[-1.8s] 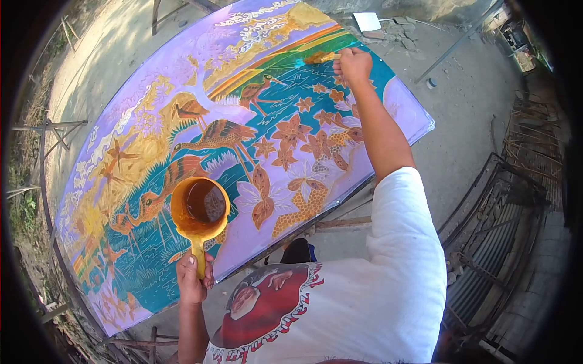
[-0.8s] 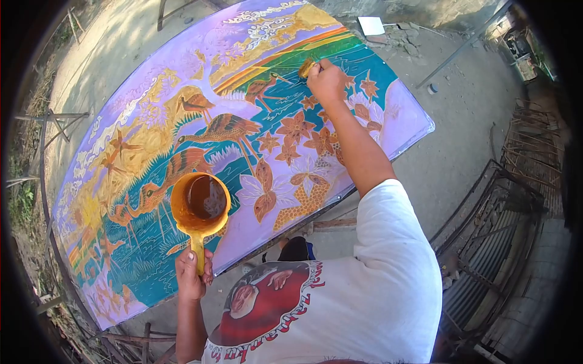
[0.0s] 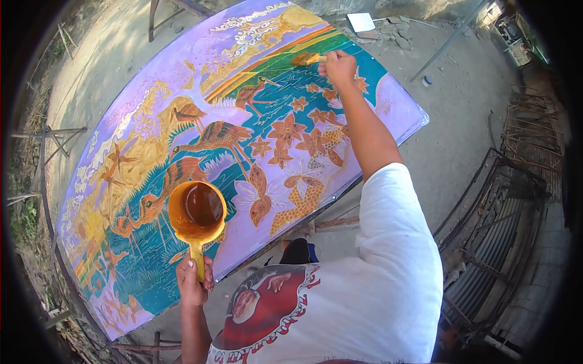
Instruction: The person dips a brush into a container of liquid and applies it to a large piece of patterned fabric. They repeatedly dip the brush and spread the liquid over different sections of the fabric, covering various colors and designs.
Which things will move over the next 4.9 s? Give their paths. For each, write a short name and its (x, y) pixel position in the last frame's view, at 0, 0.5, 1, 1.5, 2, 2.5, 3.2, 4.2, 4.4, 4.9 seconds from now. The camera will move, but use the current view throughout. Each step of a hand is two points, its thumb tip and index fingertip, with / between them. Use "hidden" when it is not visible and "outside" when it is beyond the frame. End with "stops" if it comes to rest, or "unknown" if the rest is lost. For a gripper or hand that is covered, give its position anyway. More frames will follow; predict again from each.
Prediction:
yellow plastic dipper with handle: (197, 214) (197, 213) (197, 221) (196, 228) (195, 235) (188, 260) (179, 295) (174, 279) (170, 254) (166, 225)
yellow-handled paintbrush: (313, 59) (342, 48) (323, 48) (267, 70) (229, 94) (265, 79) (183, 310) (181, 252) (195, 190) (293, 56)
right hand: (329, 50)/(323, 53) (354, 41)/(354, 43) (332, 42)/(329, 44) (277, 62)/(271, 64) (235, 87)/(231, 89) (271, 73)/(268, 75) (189, 309)/(184, 302) (213, 247)/(199, 243) (239, 180)/(221, 180) (315, 55)/(306, 55)

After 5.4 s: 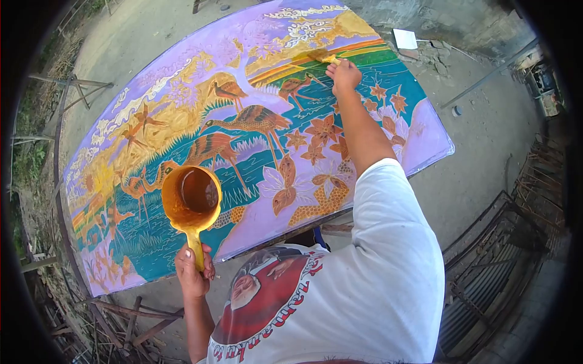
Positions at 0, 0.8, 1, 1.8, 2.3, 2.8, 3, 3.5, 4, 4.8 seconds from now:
yellow plastic dipper with handle: (191, 200) (198, 195) (201, 192) (211, 180) (213, 178) (215, 181) (213, 184) (209, 191) (193, 208) (183, 215)
yellow-handled paintbrush: (329, 59) (349, 52) (353, 45) (367, 42) (382, 45) (356, 46) (354, 49) (302, 63) (289, 71) (267, 77)
right hand: (341, 56)/(336, 57) (365, 49)/(359, 50) (365, 44)/(359, 45) (380, 40)/(378, 41) (393, 43)/(391, 46) (373, 42)/(368, 44) (372, 46)/(366, 47) (315, 59)/(310, 60) (298, 68)/(293, 69) (276, 71)/(271, 71)

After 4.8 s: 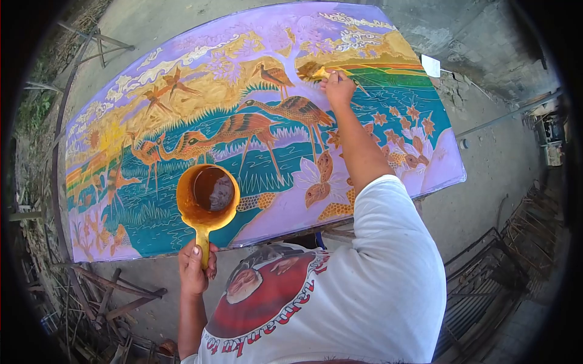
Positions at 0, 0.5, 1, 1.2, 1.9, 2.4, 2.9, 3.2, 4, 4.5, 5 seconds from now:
yellow plastic dipper with handle: (219, 190) (210, 194) (218, 189) (221, 188) (237, 177) (249, 169) (263, 169) (269, 169) (270, 165) (279, 163) (270, 166)
yellow-handled paintbrush: (320, 73) (318, 71) (328, 69) (340, 70) (404, 71) (400, 66) (412, 72) (412, 64) (405, 73) (359, 77) (335, 78)
right hand: (331, 70)/(325, 69) (332, 67)/(325, 67) (342, 66)/(335, 66) (353, 68)/(348, 68) (416, 72)/(411, 71) (414, 66)/(409, 66) (426, 75)/(421, 74) (419, 64)/(414, 64) (421, 76)/(414, 75) (373, 76)/(366, 75) (347, 77)/(340, 77)

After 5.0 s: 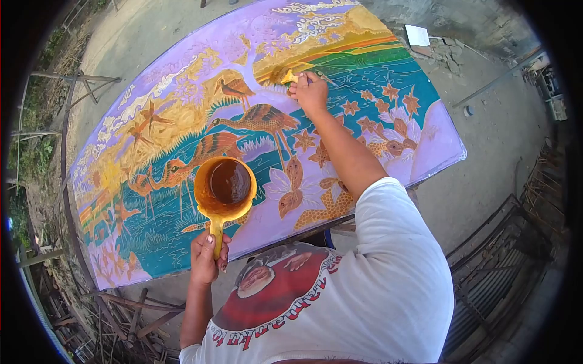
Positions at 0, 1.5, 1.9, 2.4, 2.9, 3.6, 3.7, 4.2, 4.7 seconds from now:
yellow plastic dipper with handle: (225, 190) (234, 190) (238, 185) (232, 213) (209, 295) (198, 316) (199, 317) (227, 318) (239, 334)
yellow-handled paintbrush: (289, 77) (392, 67) (389, 62) (456, 71) (374, 197) (256, 293) (231, 301) (233, 334) (248, 340)
left hand: (208, 231)/(227, 238) (217, 232)/(235, 239) (219, 227)/(236, 235) (211, 253)/(228, 259) (197, 321)/(210, 321) (201, 335)/(209, 336) (203, 335)/(211, 336) (228, 335)/(237, 336) (246, 350)/(255, 349)
right hand: (301, 72)/(294, 74) (406, 63)/(400, 67) (407, 60)/(399, 61) (477, 89)/(466, 79) (411, 219)/(394, 214) (290, 292)/(271, 295) (257, 295)/(244, 299) (247, 331)/(240, 326) (253, 339)/(249, 334)

